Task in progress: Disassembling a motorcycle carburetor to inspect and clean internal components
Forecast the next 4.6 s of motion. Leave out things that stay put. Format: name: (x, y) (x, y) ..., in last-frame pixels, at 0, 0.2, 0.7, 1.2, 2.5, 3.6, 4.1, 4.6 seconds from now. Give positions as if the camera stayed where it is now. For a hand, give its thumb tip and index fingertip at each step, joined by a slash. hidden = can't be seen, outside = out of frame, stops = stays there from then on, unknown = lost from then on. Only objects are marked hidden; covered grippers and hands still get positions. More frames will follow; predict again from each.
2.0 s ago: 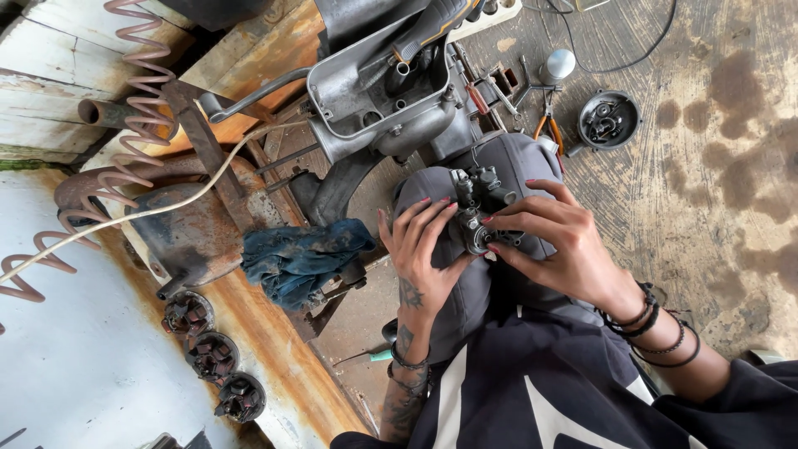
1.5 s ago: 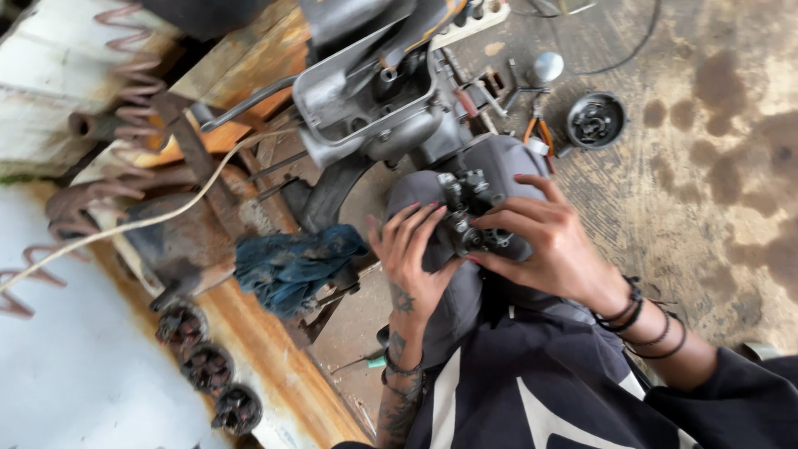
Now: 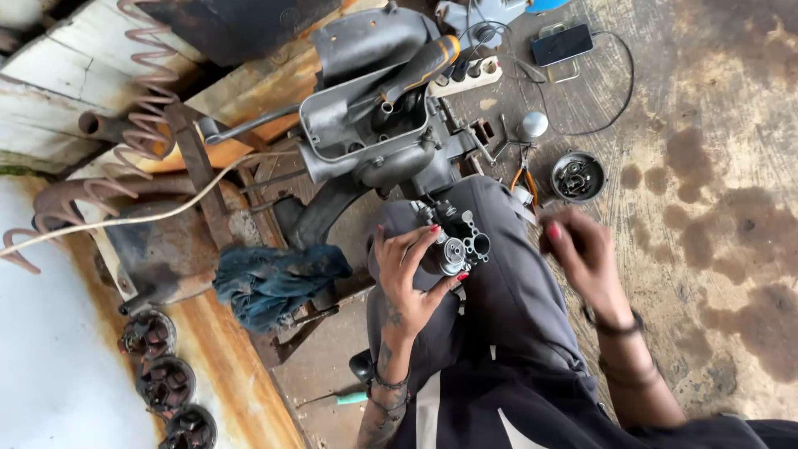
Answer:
screwdriver with red-orange handle: hidden (533, 283) (526, 282) (522, 283) (526, 280) (515, 277) (495, 235) (488, 223)
left hand: (468, 271)/(438, 229) (468, 272)/(437, 228) (470, 272)/(439, 228) (471, 274)/(444, 231) (471, 272)/(459, 240) (473, 270)/(453, 229) (465, 274)/(453, 224) (452, 264)/(438, 205)
right hand: (546, 225)/(534, 223) (528, 293)/(526, 284) (527, 288)/(528, 287) (526, 283)/(530, 291) (531, 288)/(550, 295) (510, 279)/(511, 278) (497, 237)/(495, 236) (460, 247)/(456, 213)

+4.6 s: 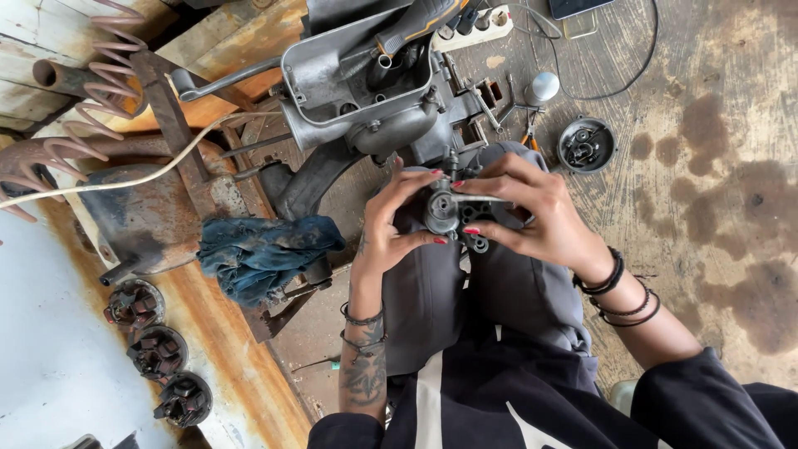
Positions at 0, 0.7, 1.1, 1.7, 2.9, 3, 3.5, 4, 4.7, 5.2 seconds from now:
screwdriver with red-orange handle: (496, 200) (484, 224) (474, 226) (473, 240) (489, 208) (490, 208) (493, 204) (490, 207) (499, 267) (509, 274)
left hand: (453, 242)/(440, 177) (454, 248)/(447, 182) (456, 244)/(440, 176) (447, 228)/(441, 180) (447, 229)/(445, 186) (448, 230)/(447, 187) (446, 225)/(447, 186) (443, 219)/(443, 186) (441, 216)/(440, 182) (441, 220)/(444, 193)
right hand: (464, 226)/(460, 187) (455, 228)/(451, 206) (454, 230)/(449, 207) (457, 235)/(450, 213) (461, 223)/(460, 216) (463, 225)/(463, 220) (463, 221)/(465, 216) (466, 217)/(468, 214) (456, 247)/(460, 225) (458, 238)/(466, 232)

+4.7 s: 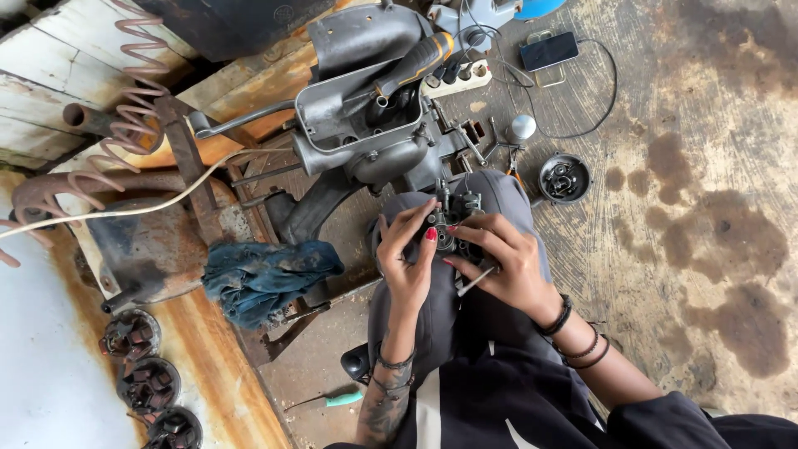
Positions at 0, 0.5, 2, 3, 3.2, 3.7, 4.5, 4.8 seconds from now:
gray metal carburetor: (453, 228) (452, 221) (454, 215) (474, 216) (475, 216) (474, 219) (470, 221) (467, 223)
screwdriver with red-orange handle: (486, 272) (496, 279) (495, 260) (476, 208) (477, 205) (519, 246) (486, 248) (494, 248)
left hand: (433, 228)/(431, 198) (433, 230)/(434, 207) (456, 236)/(447, 211) (445, 240)/(449, 216) (447, 239)/(448, 212) (466, 246)/(458, 225) (454, 246)/(462, 229) (453, 244)/(461, 228)
right hand: (447, 256)/(450, 235) (448, 248)/(455, 242) (466, 252)/(471, 259) (484, 237)/(490, 247) (481, 231)/(488, 245) (484, 256)/(476, 246) (477, 258)/(467, 241) (482, 255)/(470, 240)

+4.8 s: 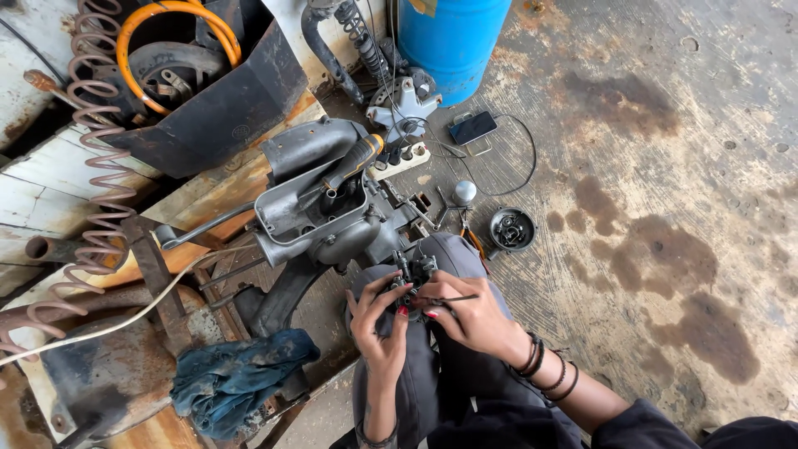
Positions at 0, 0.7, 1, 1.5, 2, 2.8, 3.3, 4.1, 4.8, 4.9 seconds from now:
screwdriver with red-orange handle: (441, 301) (443, 293) (445, 290) (452, 294) (474, 302) (446, 332) (473, 280) (506, 292) (471, 302) (472, 302)
left hand: (407, 305)/(413, 289) (412, 305)/(412, 290) (415, 314)/(413, 289) (426, 317)/(411, 285) (429, 317)/(404, 278) (426, 315)/(388, 269) (428, 321)/(390, 271) stops
right hand: (431, 309)/(421, 298) (431, 306)/(424, 294) (436, 302)/(425, 296) (439, 303)/(431, 291) (452, 311)/(439, 292) (425, 337)/(414, 318) (483, 310)/(469, 299) (487, 297)/(481, 306) (449, 313)/(446, 307) (451, 312)/(447, 306)

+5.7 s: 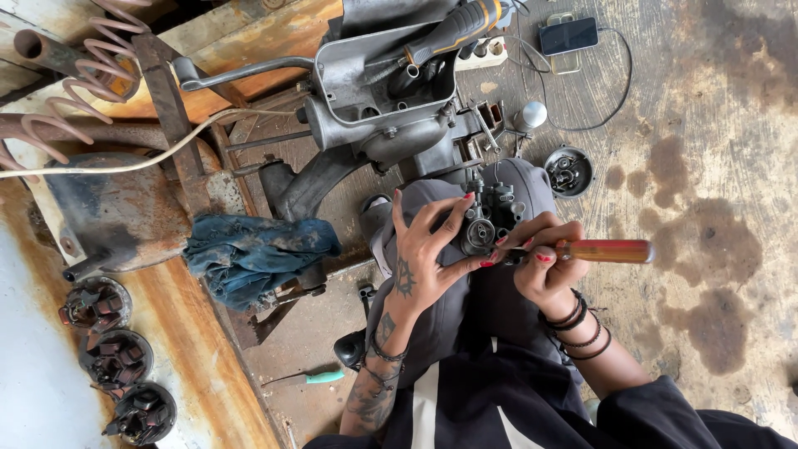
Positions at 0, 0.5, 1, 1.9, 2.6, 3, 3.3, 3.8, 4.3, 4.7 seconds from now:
screwdriver with red-orange handle: (572, 249) (569, 260) (557, 257) (560, 239) (563, 244) (578, 233) (575, 236) (574, 246) (574, 250) (565, 254)
right hand: (545, 257)/(530, 250) (540, 261)/(528, 249) (519, 253)/(518, 250) (525, 241)/(514, 237) (523, 239)/(521, 235) (548, 230)/(537, 224) (544, 231)/(542, 229) (538, 240)/(538, 236) (542, 242)/(542, 235) (518, 233)/(527, 234)

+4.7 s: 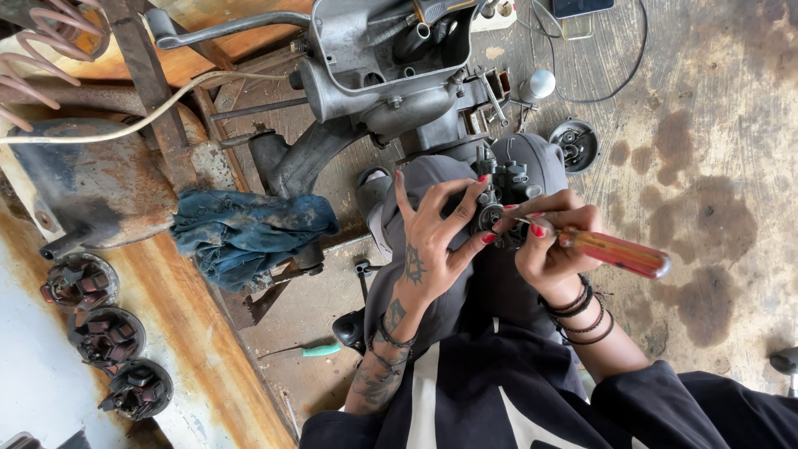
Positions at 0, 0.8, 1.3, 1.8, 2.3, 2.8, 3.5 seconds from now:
screwdriver with red-orange handle: (586, 242) (569, 230) (520, 204) (519, 207) (518, 218) (518, 221) (547, 200)
left hand: (499, 231)/(488, 178) (485, 227)/(485, 187) (484, 222)/(487, 189) (485, 223)/(489, 186) (483, 225)/(491, 189) (483, 221)/(486, 182) (493, 236)/(493, 216)
right hand: (537, 218)/(544, 218) (555, 231)/(550, 235) (504, 230)/(519, 221) (503, 226)/(520, 226) (504, 228)/(518, 231) (504, 236)/(515, 230) (516, 196)/(505, 194)

